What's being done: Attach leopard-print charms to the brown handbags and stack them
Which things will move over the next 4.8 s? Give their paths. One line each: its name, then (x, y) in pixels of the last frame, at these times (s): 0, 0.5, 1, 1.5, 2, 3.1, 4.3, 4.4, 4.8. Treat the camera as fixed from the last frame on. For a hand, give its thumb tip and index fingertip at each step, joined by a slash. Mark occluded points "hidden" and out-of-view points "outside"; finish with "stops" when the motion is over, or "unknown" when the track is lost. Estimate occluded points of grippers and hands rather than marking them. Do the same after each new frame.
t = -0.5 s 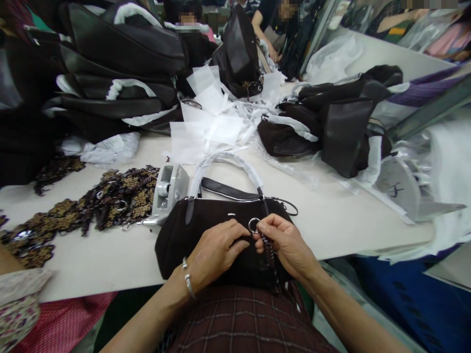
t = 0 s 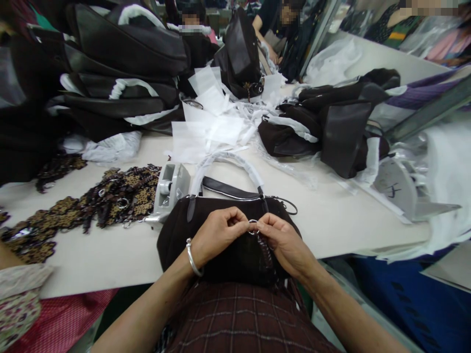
leopard-print charm with braided cord and ring: (263, 248) (276, 245) (288, 234) (283, 227) (277, 219) (269, 213) (262, 225) stops
left hand: (252, 224)/(247, 228) (255, 211)/(255, 215) (274, 201)/(265, 204) (268, 200)/(260, 200) (263, 196)/(263, 199) (262, 196)/(260, 193) (267, 189)/(266, 185) (284, 183)/(287, 178) (294, 187)/(301, 179)
right hand: (258, 223)/(261, 230) (270, 217)/(271, 226) (282, 206)/(284, 215) (280, 201)/(282, 209) (275, 196)/(276, 203) (268, 191)/(269, 199) (315, 193)/(315, 192) (317, 192)/(314, 193) (328, 197)/(325, 200)

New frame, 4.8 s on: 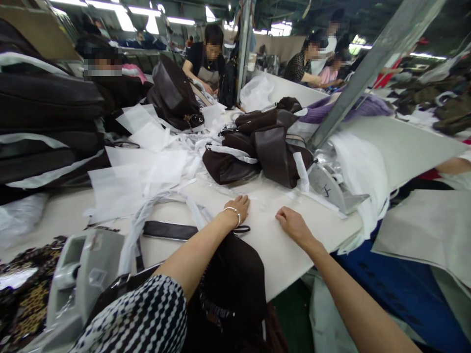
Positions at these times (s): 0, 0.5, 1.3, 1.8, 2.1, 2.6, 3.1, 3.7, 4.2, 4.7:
dark brown handbag with white-wrapped handles: (188, 304) (188, 304) (188, 304) (188, 304) (187, 312) stops
leopard-print charm with braided cord and ring: (206, 299) (206, 299) (206, 299) (201, 294) (209, 283) (206, 290) stops
left hand: (247, 213)/(252, 201) (248, 211)/(252, 201) (238, 288)/(244, 318) (206, 269)/(208, 265) (209, 257)/(207, 246) (209, 262)/(207, 253) (204, 265)/(204, 259) (197, 263)/(203, 256) stops
right hand: (279, 216)/(278, 219) (335, 242)/(335, 245) (225, 285)/(222, 284) (226, 262)/(229, 260) (228, 244)/(229, 241) (217, 267)/(210, 257) (216, 261)/(206, 255) (215, 260)/(202, 254) stops

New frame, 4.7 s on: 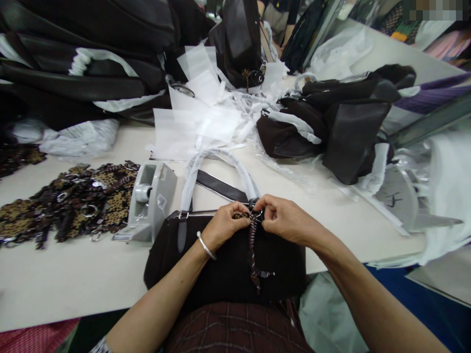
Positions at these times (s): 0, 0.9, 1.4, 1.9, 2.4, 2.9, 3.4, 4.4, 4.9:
leopard-print charm with braided cord and ring: (252, 242) (252, 241) (249, 241) (247, 241) (243, 239) (242, 237) (241, 240) (246, 238) (249, 236)
left hand: (251, 221)/(250, 216) (251, 218)/(250, 214) (254, 219)/(251, 216) (254, 220)/(251, 216) (253, 219)/(252, 216) (253, 216)/(251, 220) (253, 219)/(250, 223) (244, 205)/(245, 207) (250, 212)/(250, 209)
right hand: (269, 223)/(257, 213) (261, 221)/(251, 216) (262, 221)/(258, 223) (261, 222)/(262, 226) (262, 220)/(260, 224) (262, 218)/(261, 224) (259, 225)/(257, 227) (267, 201)/(265, 200) (268, 213)/(264, 209)

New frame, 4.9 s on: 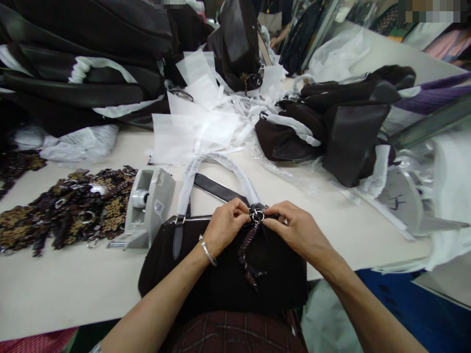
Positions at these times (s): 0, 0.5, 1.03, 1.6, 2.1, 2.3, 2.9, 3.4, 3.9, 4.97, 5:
leopard-print charm with braided cord and ring: (246, 243) (248, 242) (252, 254) (253, 252) (254, 252) (254, 251) (254, 254) (254, 256) (254, 255) stops
left hand: (248, 217)/(248, 214) (249, 214)/(251, 210) (253, 219)/(255, 216) (255, 222)/(256, 216) (257, 221)/(259, 218) (258, 220)/(266, 217) (259, 224)/(263, 223) (260, 226)/(260, 220) (261, 225)/(261, 216) (252, 222)/(259, 216) (252, 222)/(259, 216)
right hand: (266, 218)/(262, 214) (263, 211)/(255, 213) (263, 217)/(262, 221) (266, 217)/(262, 224) (267, 219)/(261, 216) (271, 219)/(265, 216) (272, 221)/(263, 221) (270, 227)/(265, 225) (265, 225)/(262, 224) stops

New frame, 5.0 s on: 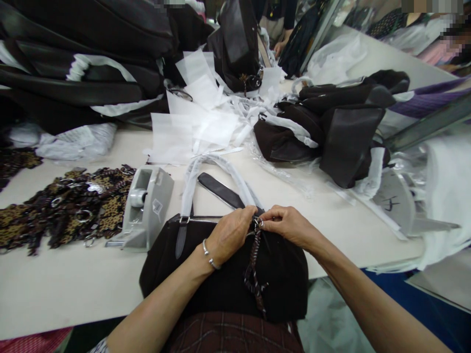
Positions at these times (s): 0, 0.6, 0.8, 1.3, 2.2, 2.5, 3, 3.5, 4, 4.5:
left hand: (250, 222)/(256, 216) (253, 222)/(261, 218) (252, 222)/(258, 214) (259, 218)/(263, 219) (263, 221)/(264, 224) (260, 218)/(262, 218) (257, 221)/(261, 217) (257, 223)/(265, 222) (258, 226)/(263, 222) (265, 224)/(267, 223)
right hand: (262, 225)/(259, 223) (262, 218)/(260, 223) (261, 220)/(260, 225) (268, 219)/(265, 222) (273, 227)/(268, 221) (268, 231)/(261, 224) (269, 227)/(267, 232) (272, 226)/(271, 232) (264, 234)/(264, 238) (276, 237)/(272, 239)

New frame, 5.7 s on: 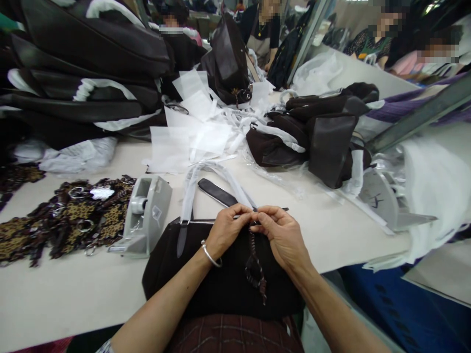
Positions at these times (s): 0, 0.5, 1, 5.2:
dark brown handbag with white-wrapped handles: (222, 268) (222, 268) (222, 267) (211, 66)
leopard-print charm with braided cord and ring: (253, 254) (253, 253) (253, 254) (225, 93)
right hand: (259, 214)/(260, 211) (259, 218)/(260, 218) (257, 221)/(255, 222) unknown

